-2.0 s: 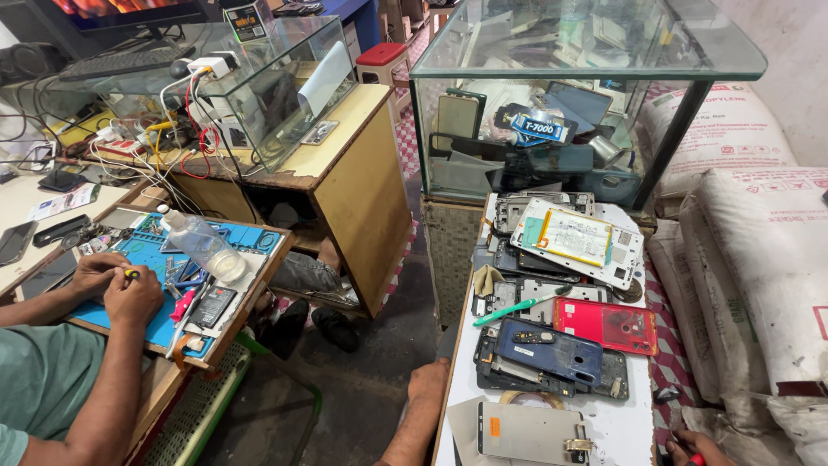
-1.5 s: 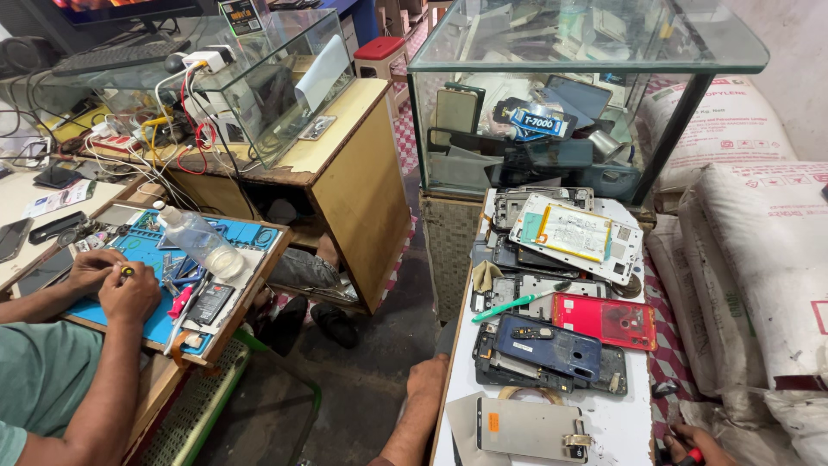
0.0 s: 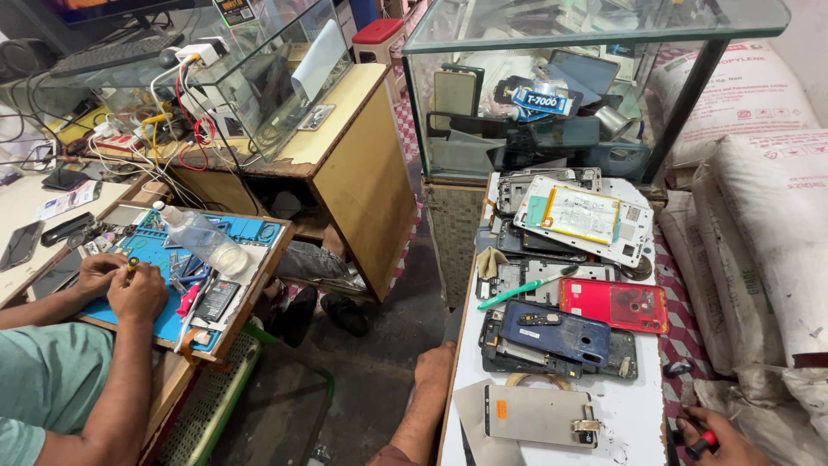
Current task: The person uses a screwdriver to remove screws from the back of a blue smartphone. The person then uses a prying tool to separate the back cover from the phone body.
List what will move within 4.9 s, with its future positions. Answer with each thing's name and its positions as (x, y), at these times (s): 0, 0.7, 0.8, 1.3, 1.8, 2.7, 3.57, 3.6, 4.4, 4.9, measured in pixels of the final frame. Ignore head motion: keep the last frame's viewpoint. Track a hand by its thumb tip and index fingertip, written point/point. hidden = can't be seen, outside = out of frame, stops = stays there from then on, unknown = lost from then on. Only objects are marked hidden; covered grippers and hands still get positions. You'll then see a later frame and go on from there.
right hand: (668, 418)/(679, 401) (671, 413)/(681, 395) (673, 412)/(683, 396) (671, 413)/(680, 395) (671, 411)/(681, 395) (671, 409)/(682, 393) (673, 412)/(684, 396) (672, 412)/(683, 396) (670, 412)/(678, 394) (685, 427)/(695, 411)

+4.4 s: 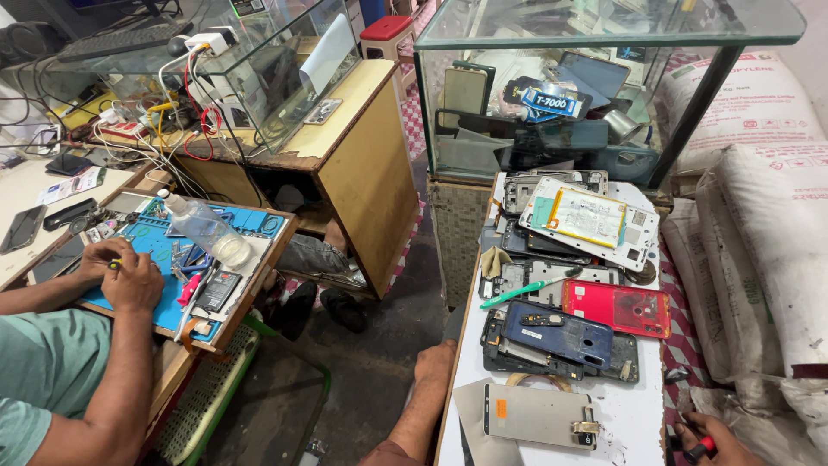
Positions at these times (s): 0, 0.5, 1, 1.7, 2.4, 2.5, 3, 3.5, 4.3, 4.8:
dark blue phone back cover: (558, 333) (558, 333) (558, 333) (558, 333) (558, 333) (558, 333) (558, 333) (577, 345) (609, 320) (602, 325)
red-handled screwdriver: (702, 445) (704, 448) (724, 450) (732, 465) outside (725, 465) (674, 425) (630, 422) (668, 410) (665, 413)
small black circuit board: (542, 318) (542, 318) (542, 318) (542, 318) (542, 318) (542, 318) (564, 333) (567, 359) hidden hidden
left hand: (453, 356)/(450, 353) (456, 357)/(451, 355) (459, 336)/(449, 313) (538, 392)/(542, 380) (546, 365)/(547, 340) (549, 363)/(548, 337) (559, 367)/(557, 342) (559, 367)/(559, 351) (553, 355)/(548, 349) (551, 356)/(550, 347)
right hand: (670, 420)/(679, 402) (685, 435)/(696, 420) (704, 430)/(714, 417) (710, 447)/(722, 432) (690, 432)/(707, 417) (689, 428)/(705, 413) (635, 408)/(647, 377) (611, 397)/(608, 383) (646, 378)/(650, 365) (645, 395)/(648, 370)

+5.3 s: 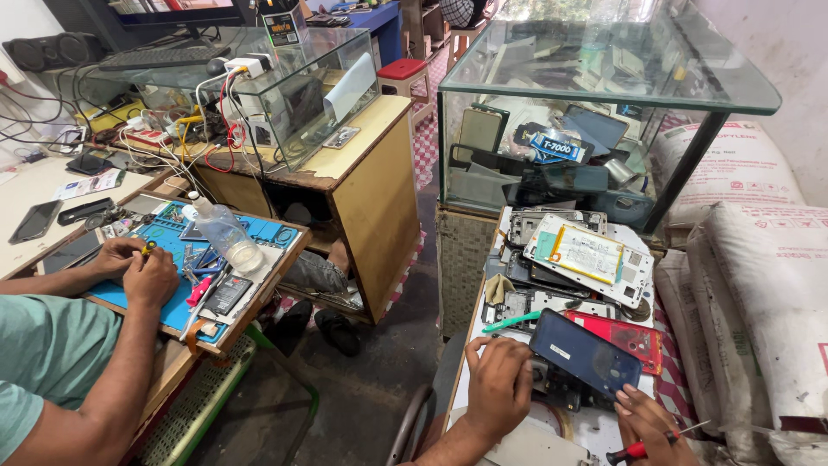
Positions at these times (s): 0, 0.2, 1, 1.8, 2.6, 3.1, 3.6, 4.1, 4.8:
dark blue phone back cover: (585, 353) (586, 359) (573, 374) (577, 392) (569, 395) (566, 392) (565, 391) (558, 387) (558, 395)
red-handled screwdriver: (640, 449) (642, 455) (652, 453) (631, 460) (634, 464) (624, 460) (623, 457) outside (628, 464)
left hand: (528, 364)/(529, 353) (531, 362)/(529, 347) (574, 385)/(587, 384) (574, 401)/(589, 392) (571, 397)/(580, 389) (573, 400)/(581, 400) (573, 396)/(582, 395) (576, 409)/(579, 389) (565, 391)/(584, 373)
right hand: (627, 422)/(632, 410) (620, 418)/(629, 415) (600, 425)/(609, 427) (611, 430)/(611, 412) outside/(611, 417) (628, 462)/(602, 422) (634, 456)/(610, 415) (620, 464)/(597, 421) (623, 452)/(599, 409)

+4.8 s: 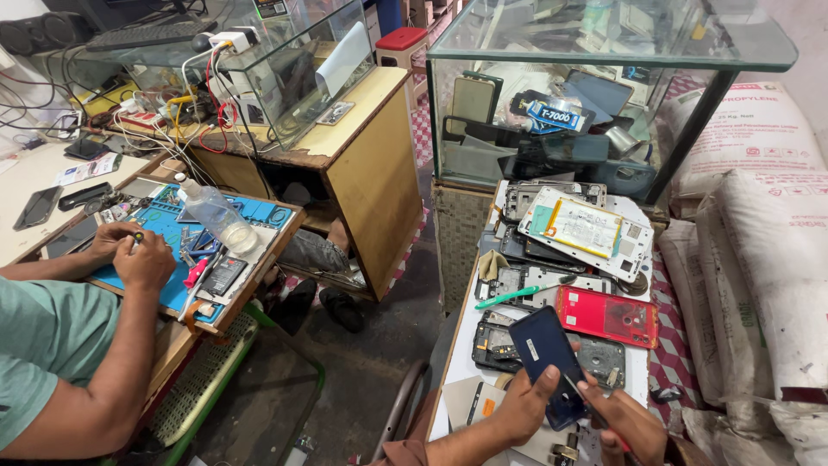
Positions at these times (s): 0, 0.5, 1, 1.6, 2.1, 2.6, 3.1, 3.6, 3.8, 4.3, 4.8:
dark blue phone back cover: (550, 368) (552, 369) (553, 366) (564, 361) (564, 356) stops
left hand: (554, 364)/(576, 346) (518, 372)/(580, 370) (515, 358)/(554, 340) (530, 359)/(572, 352) (535, 365)/(576, 356) (547, 376)/(583, 363) (543, 371)/(577, 358) (542, 369)/(579, 359) (540, 369)/(579, 362) (528, 362)/(580, 361) (526, 359)/(581, 363)
right hand: (611, 423)/(589, 381) (606, 416)/(592, 377) (608, 414)/(594, 376) (608, 412)/(595, 376) (609, 407)/(601, 374) (583, 417)/(581, 378) (589, 411)/(586, 375) (586, 417)/(578, 379) (600, 406)/(594, 373) (586, 414)/(579, 379) (587, 413)/(581, 378)

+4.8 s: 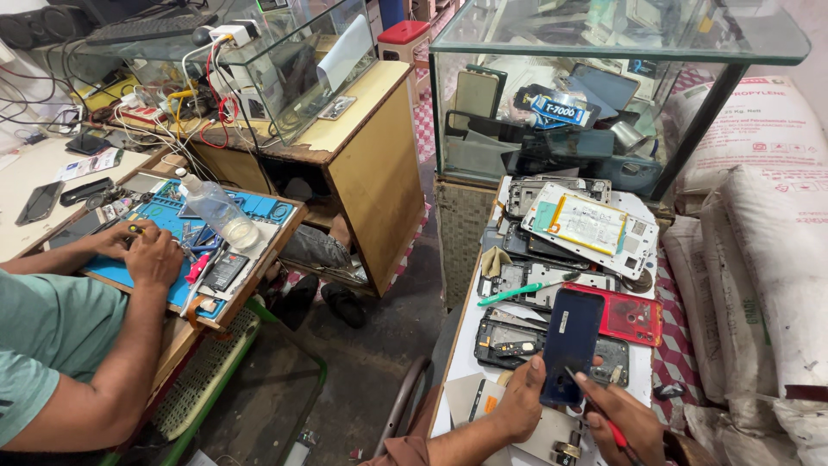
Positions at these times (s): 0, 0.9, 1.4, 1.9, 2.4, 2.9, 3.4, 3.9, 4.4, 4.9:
dark blue phone back cover: (571, 347) (574, 349) (576, 347) (575, 346) (575, 347) (578, 347) (578, 349) (582, 352) (587, 353) (588, 357)
left hand: (531, 354)/(586, 358) (543, 359)/(588, 358) (546, 361)/(588, 356) (546, 362)/(588, 356) (546, 363)/(589, 357) (547, 358)/(591, 358) (553, 363)/(582, 362) (547, 360)/(579, 359) (543, 365)/(569, 339) (544, 371)/(573, 335)
right hand: (591, 407)/(585, 372) (600, 403)/(596, 368) (592, 410)/(586, 373) (605, 403)/(597, 368) (592, 406)/(586, 371) (609, 399)/(604, 369) (595, 404)/(590, 370) (590, 406)/(587, 371) (590, 407)/(584, 372) (597, 400)/(596, 367)

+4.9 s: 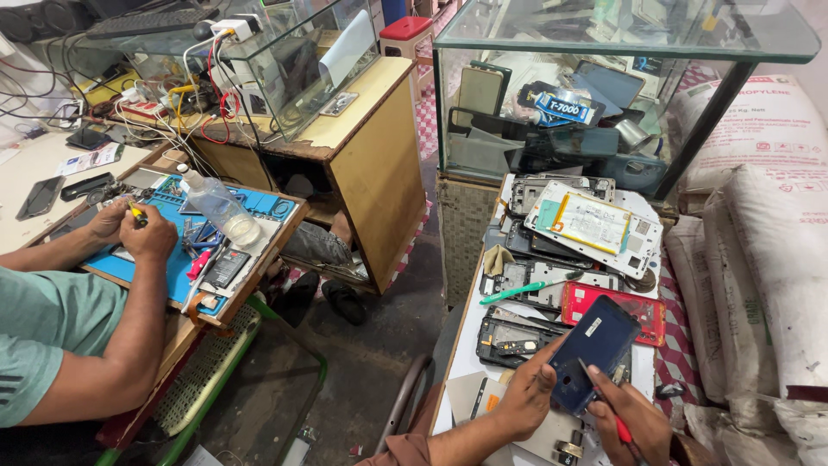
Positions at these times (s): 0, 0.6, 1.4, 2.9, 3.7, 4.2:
right hand: (600, 398)/(599, 365) (601, 399)/(599, 366) (600, 399)/(595, 366) (599, 403)/(590, 371) (598, 401)/(590, 370) (593, 411)/(585, 381)

